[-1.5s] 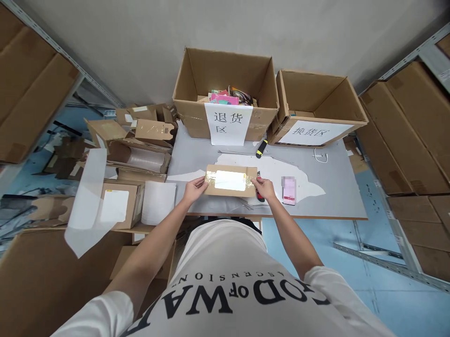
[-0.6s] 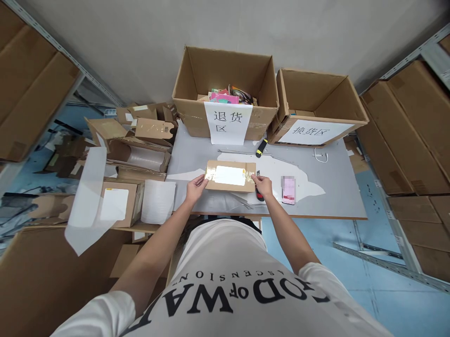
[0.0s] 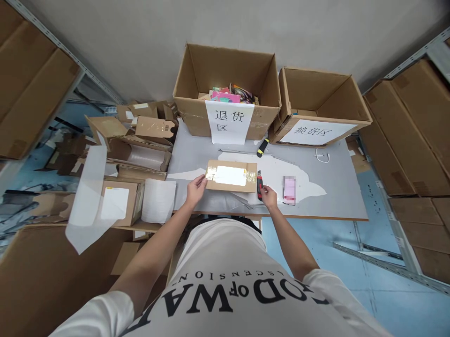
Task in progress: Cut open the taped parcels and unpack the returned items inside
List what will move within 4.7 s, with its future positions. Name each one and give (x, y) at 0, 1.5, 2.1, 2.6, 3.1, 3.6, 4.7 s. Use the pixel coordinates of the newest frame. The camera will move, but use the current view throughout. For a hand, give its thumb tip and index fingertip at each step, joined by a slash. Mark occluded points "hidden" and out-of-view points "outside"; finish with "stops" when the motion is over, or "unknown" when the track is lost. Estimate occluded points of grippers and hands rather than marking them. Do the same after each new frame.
red and black utility knife: (259, 185) hidden (223, 171) (226, 172) (223, 170) (242, 173) (276, 180)
left hand: (207, 179)/(205, 174) (227, 200)/(225, 183) (227, 203)/(225, 182) (228, 204)/(225, 182) unknown

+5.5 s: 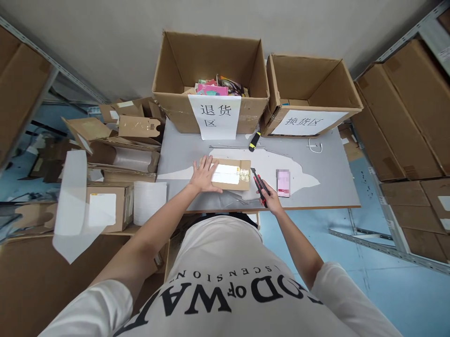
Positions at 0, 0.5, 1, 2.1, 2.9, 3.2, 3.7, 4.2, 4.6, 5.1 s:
red and black utility knife: (259, 185) (260, 186) (262, 192) (261, 179) (254, 166) (249, 148) (231, 144) (241, 138) (252, 175) (245, 176)
left hand: (222, 190)/(217, 161) (223, 189)/(218, 161) (223, 188)/(217, 161) (222, 184)/(215, 159) (186, 168)/(200, 168) (181, 182)/(200, 178) (188, 197)/(208, 195) (186, 181)/(199, 185) (198, 161)/(211, 164) (202, 163)/(216, 167)
right hand: (262, 189)/(262, 179) (261, 189)/(261, 179) (264, 200)/(261, 189) (261, 189)/(265, 176) (256, 173)/(257, 161) (251, 151)/(248, 142) (234, 143)/(228, 139) (245, 141)/(244, 132) (252, 176)/(252, 175) (245, 176)/(245, 175)

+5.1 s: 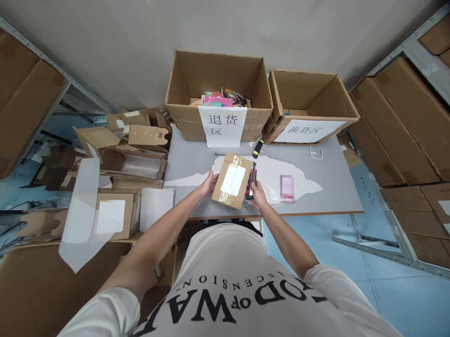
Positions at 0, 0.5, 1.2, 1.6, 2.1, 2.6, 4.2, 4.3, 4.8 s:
small cardboard parcel with white label: (233, 181) (228, 173) stops
red and black utility knife: (251, 182) (232, 154) (245, 152) (252, 150) (261, 181) (262, 186) hidden (269, 180) (257, 182)
left hand: (210, 169)/(223, 173) (203, 183)/(221, 184) (206, 188)/(225, 185) (216, 187)/(218, 185) (215, 192)/(214, 162) (217, 191)/(219, 163) (218, 196)/(217, 175) (218, 197)/(218, 178) (223, 201)/(224, 182)
right hand: (252, 181)/(251, 181) (233, 154)/(232, 153) unknown

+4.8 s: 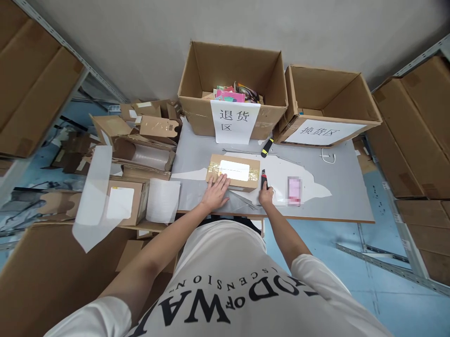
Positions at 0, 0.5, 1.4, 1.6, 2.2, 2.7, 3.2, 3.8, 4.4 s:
red and black utility knife: (264, 182) (263, 182) (247, 202) stops
right hand: (262, 190)/(266, 182) (259, 193)/(264, 183) (240, 175)/(239, 162) (241, 173)/(239, 163) (245, 153)/(253, 147) (238, 175)/(236, 164) (242, 186)/(241, 169) (243, 206)/(237, 194) (244, 197)/(242, 189)

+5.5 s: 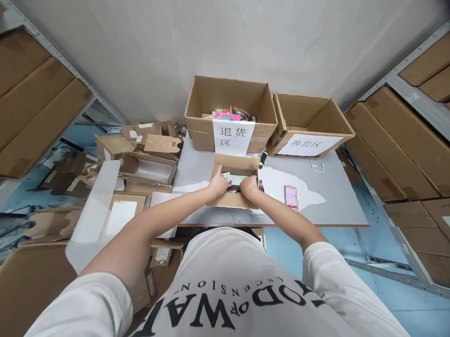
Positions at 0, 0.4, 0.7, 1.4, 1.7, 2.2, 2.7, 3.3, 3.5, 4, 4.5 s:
crumpled white paper: (227, 178) (227, 178) (227, 178) (227, 178) (227, 178) (227, 175) (182, 166) (190, 189) stops
left hand: (227, 190)/(229, 186) (226, 197)/(220, 174) (225, 198)/(213, 172) (225, 196)/(212, 171) (223, 188)/(219, 173) (222, 180)/(223, 182) (180, 176)/(183, 170) (195, 200)/(195, 194) (197, 196)/(201, 189) (224, 195)/(216, 170) (226, 205)/(225, 193)
right hand: (237, 188)/(239, 185) (242, 196)/(253, 175) (244, 200)/(258, 175) (246, 191)/(255, 173) (238, 188)/(237, 187) (234, 186)/(226, 183) (248, 183)/(245, 180) (234, 184)/(234, 179) (222, 181)/(216, 177) (224, 186)/(220, 182) (240, 185)/(236, 174)

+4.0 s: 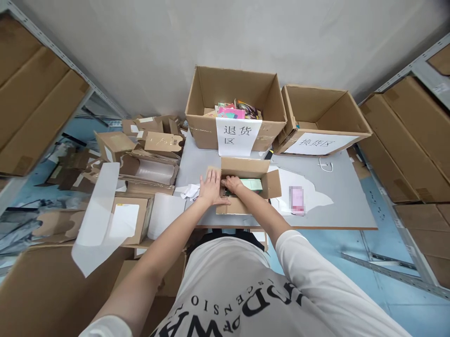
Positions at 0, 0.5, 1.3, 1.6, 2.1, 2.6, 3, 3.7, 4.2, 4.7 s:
small cardboard parcel with white label: (243, 185) (244, 189) (234, 160) stops
green and white product box: (250, 184) (244, 184) (287, 178) (269, 200) (262, 203) (269, 203) (269, 200) (266, 195) (264, 195) (262, 195)
left hand: (228, 199)/(220, 173) (230, 210)/(229, 196) (223, 175)/(221, 175) (222, 176)/(221, 175) (243, 207)/(246, 186) (250, 193)/(251, 185) (248, 187)/(245, 190) (254, 196)/(252, 190) (252, 198)/(254, 192) (254, 207)/(253, 191)
right hand: (228, 187)/(224, 183) (245, 189)/(241, 177) (276, 183)/(285, 169) (262, 204)/(267, 194) (253, 207)/(257, 195) (261, 197)/(263, 187) (265, 198)/(266, 197) (258, 200)/(258, 194) (269, 198)/(267, 192) (262, 203)/(256, 199)

